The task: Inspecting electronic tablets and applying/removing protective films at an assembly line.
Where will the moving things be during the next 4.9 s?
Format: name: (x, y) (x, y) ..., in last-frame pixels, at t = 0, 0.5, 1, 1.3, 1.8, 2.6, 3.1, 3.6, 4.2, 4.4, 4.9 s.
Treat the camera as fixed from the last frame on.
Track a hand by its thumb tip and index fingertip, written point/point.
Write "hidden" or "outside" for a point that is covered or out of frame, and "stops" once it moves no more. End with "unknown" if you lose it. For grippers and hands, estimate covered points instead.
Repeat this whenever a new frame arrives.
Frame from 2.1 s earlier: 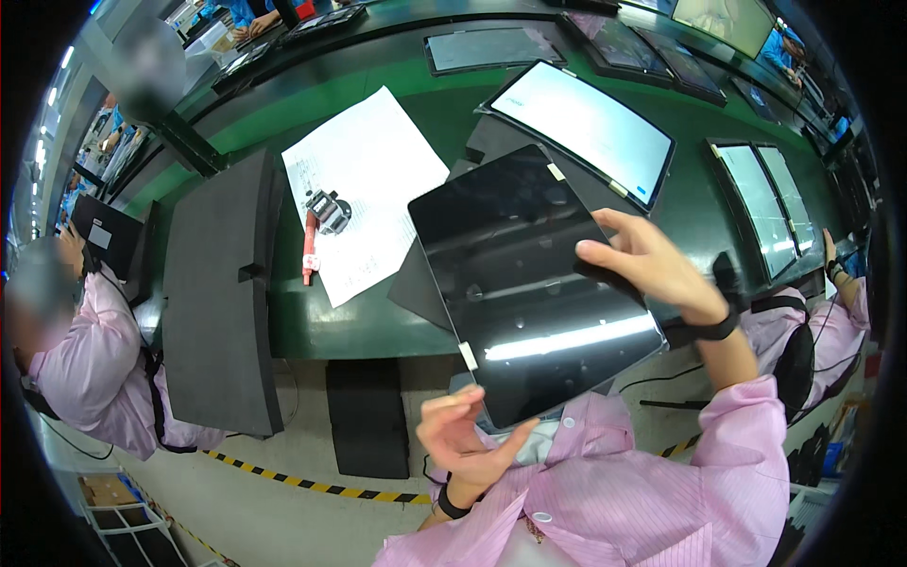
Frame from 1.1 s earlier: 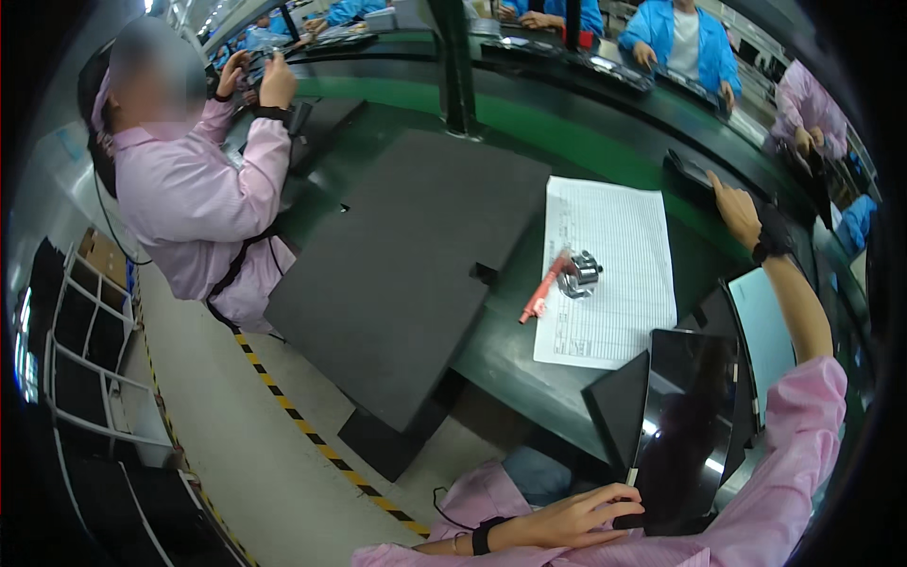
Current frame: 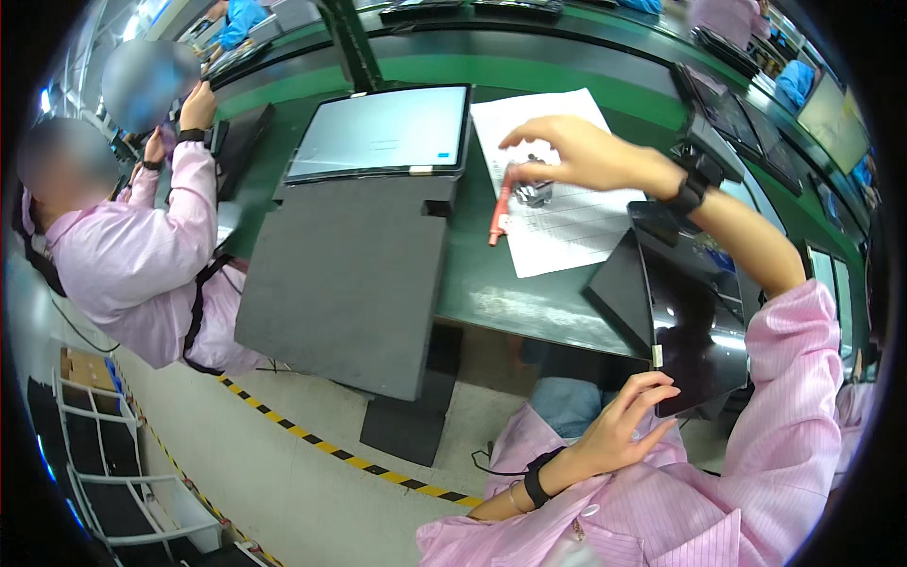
film-covered gray tablet: (692, 305) (693, 334) (686, 307) (688, 318) (769, 360) (777, 458) (790, 462) (797, 456) (791, 462) (755, 453) (707, 474)
left hand: (670, 421)/(675, 388) (670, 415)/(667, 382) (654, 403)/(651, 378) (663, 406)/(659, 404) (739, 429)/(733, 369) (753, 554)/(751, 552) (704, 479)/(694, 488) (682, 516)/(665, 512) (707, 547)/(689, 533) (700, 543)/(689, 532) (706, 400)/(710, 357)
right hand: (512, 171)/(504, 145) (541, 193)/(532, 156) (730, 218)/(726, 210) (752, 314)/(754, 297) (797, 349)/(789, 329) (776, 387)/(750, 398) (780, 429)/(758, 442) (777, 417)/(762, 430) (798, 371)/(765, 402) (796, 359)/(764, 390) (759, 406)/(747, 414)

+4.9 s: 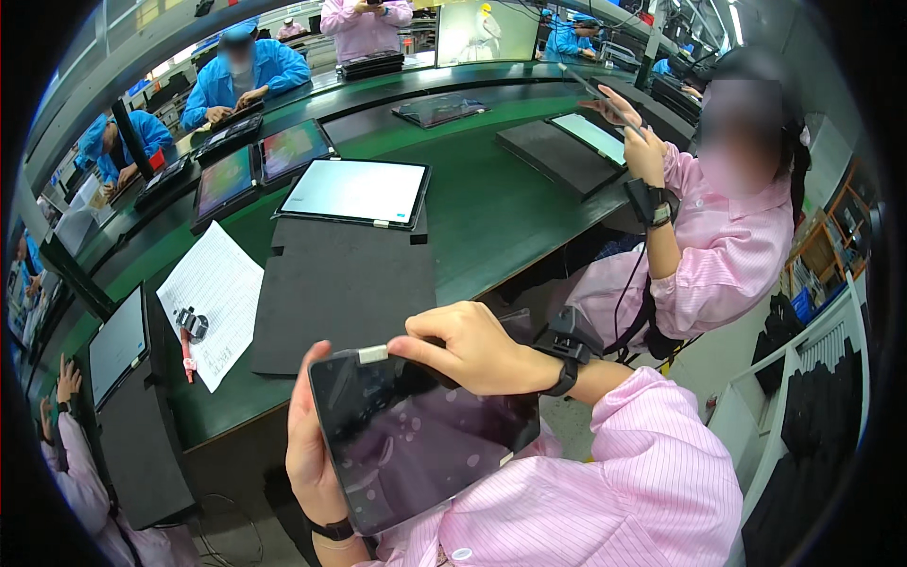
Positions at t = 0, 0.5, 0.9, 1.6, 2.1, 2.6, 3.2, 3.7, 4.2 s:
film-covered gray tablet: (425, 432) (372, 402) (277, 382) (241, 432) (297, 411) (276, 456) (266, 486) (274, 489) (270, 426)
left hand: (320, 386)/(319, 351) (243, 411)/(221, 374) (225, 401)/(212, 387) (109, 418)/(159, 433) (107, 328)/(167, 354) (91, 332)/(145, 386) (118, 420)/(122, 423) (109, 390)/(133, 400) (113, 340)/(158, 354)
right hand: (393, 346)/(432, 351) (372, 386)/(425, 356) (324, 350)/(359, 309) (361, 377)/(364, 395) (284, 258)/(286, 273) (261, 231)/(260, 244) (123, 296)/(153, 293) (195, 228)/(207, 218) (464, 505)/(383, 443)

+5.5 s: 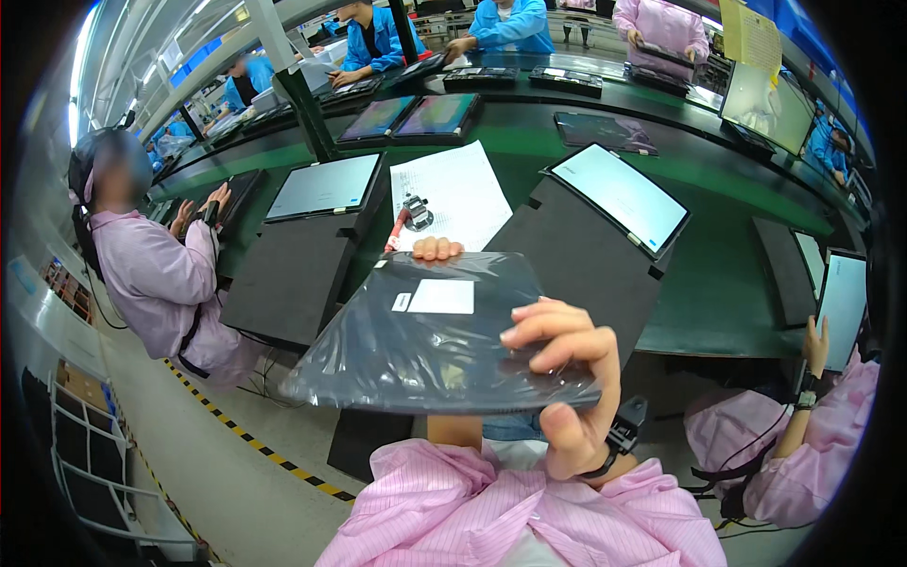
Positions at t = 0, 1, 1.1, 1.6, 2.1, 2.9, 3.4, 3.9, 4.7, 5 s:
film-covered gray tablet: (446, 329) (446, 336) (447, 336) (565, 335) (562, 309) (552, 304) (517, 271) (507, 250) stops
film-covered gray tablet: (619, 196) (619, 196) (619, 196) (619, 196) (619, 196) (620, 207) (668, 297) (676, 234) (604, 302) (601, 312)
dark gray foam pad: (588, 262) (588, 262) (588, 262) (588, 262) (588, 262) (579, 237) (601, 281) (632, 252) stops
left hand: (402, 244)/(411, 244) (444, 259)/(452, 252) (413, 263)/(421, 257) (429, 427)/(447, 422) (502, 432)/(507, 402) (560, 368)/(564, 387) (455, 297)/(447, 300) (512, 266)/(504, 235) (570, 293)/(569, 244) (577, 335)/(600, 265)
right hand: (529, 410)/(541, 352) (577, 386)/(556, 331) (545, 369)/(538, 307) (640, 227)/(614, 218) (626, 258)/(609, 249) (630, 199)/(657, 183) (687, 286)/(702, 293) (711, 272)/(742, 262) (641, 346)/(657, 345) (688, 297)/(697, 262)

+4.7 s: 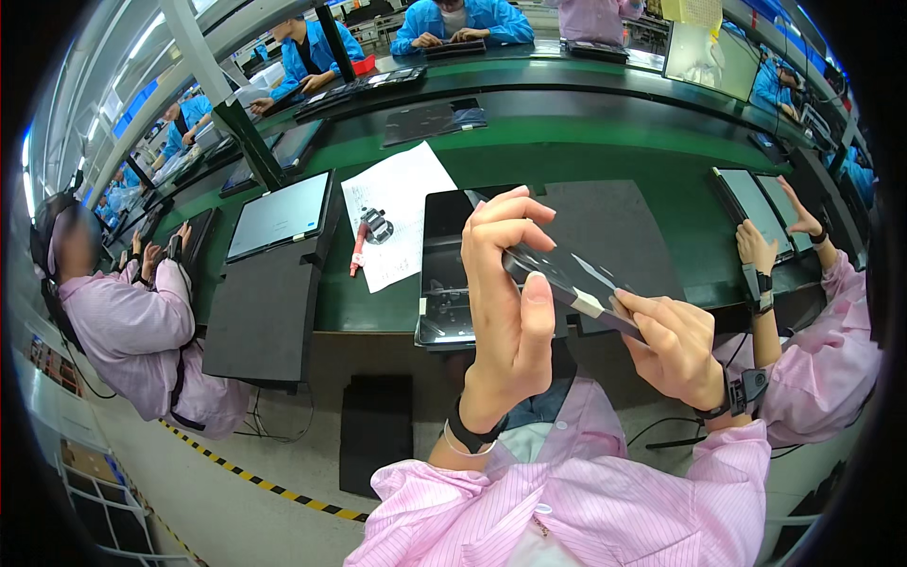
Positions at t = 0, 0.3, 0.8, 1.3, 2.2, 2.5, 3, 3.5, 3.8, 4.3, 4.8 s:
film-covered gray tablet: (581, 283) (594, 300) (572, 266) (558, 255) (572, 248) (567, 272) (536, 329) (541, 395) (769, 438) (759, 383) (740, 363)
left hand: (547, 286)/(537, 236) (560, 323)/(571, 251) (544, 337)/(528, 249) (525, 348)/(512, 265) (541, 401)/(460, 285) (499, 386)/(471, 272) (488, 367)/(471, 290) (460, 328)/(492, 346) (683, 417)/(664, 438) (532, 367)/(538, 402) (476, 347)/(487, 386)
right hand: (625, 319)/(642, 316) (664, 263)/(668, 228) (639, 250)/(634, 243) (627, 248)/(617, 248) (626, 248)/(620, 239) (639, 279)/(634, 247) (652, 295)/(636, 263) (641, 321)/(630, 289) (690, 292)/(655, 309) (679, 274)/(666, 356) (670, 262)/(660, 333)

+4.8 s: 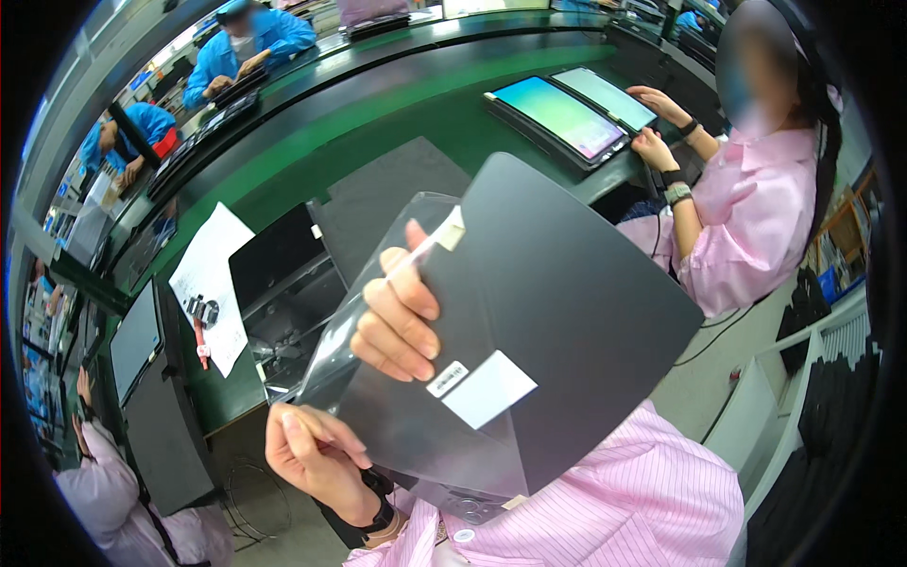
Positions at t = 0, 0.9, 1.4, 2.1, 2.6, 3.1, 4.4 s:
film-covered gray tablet: (546, 326) (489, 335) (412, 246) (305, 378) (320, 429) (408, 446) (248, 397)
left hand: (278, 409)/(315, 437) (205, 323)/(255, 352) (149, 366)/(207, 391) (172, 426)/(226, 387) (249, 431)/(148, 371) (324, 543)/(174, 348) (113, 441)/(140, 410)
right hand: (429, 221)/(444, 313) (387, 174)/(379, 229) (356, 163)/(356, 233) (292, 200)/(331, 222) (314, 377)/(355, 336) (399, 227)/(396, 276) (420, 313)/(412, 258)

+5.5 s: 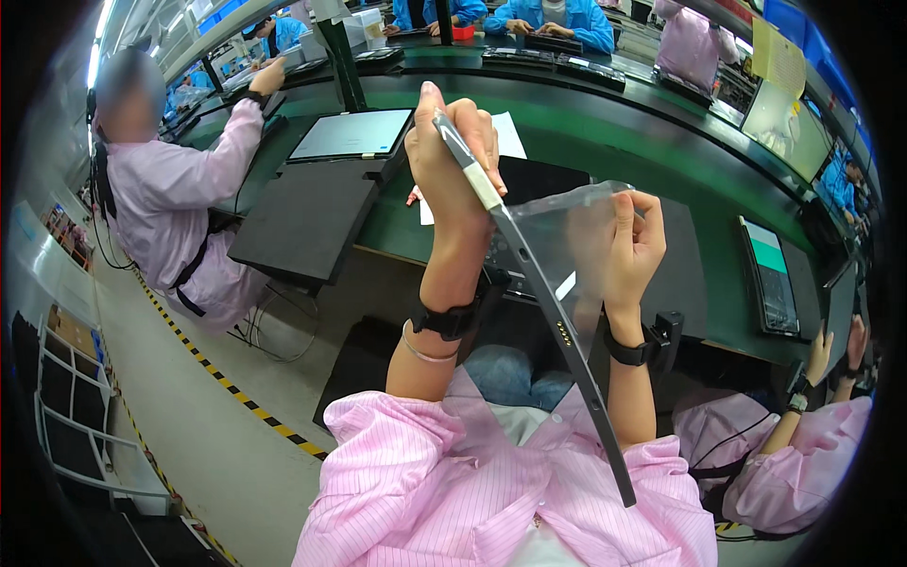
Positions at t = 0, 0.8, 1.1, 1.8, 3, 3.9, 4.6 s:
film-covered gray tablet: (546, 298) (510, 330) (478, 315) (445, 320) (507, 284) (495, 254) (481, 267)
left hand: (418, 86)/(470, 158) (384, 94)/(444, 166) (339, 127)/(389, 181) (324, 187)/(329, 179) (356, 130)/(398, 160) (407, 182)/(420, 188) (404, 188)/(410, 198)
right hand: (619, 198)/(613, 202) (598, 185)/(586, 201) (552, 168)/(549, 190) (519, 118)/(517, 153) (594, 359)/(625, 344) (635, 314)/(662, 276) (648, 320)/(649, 301)

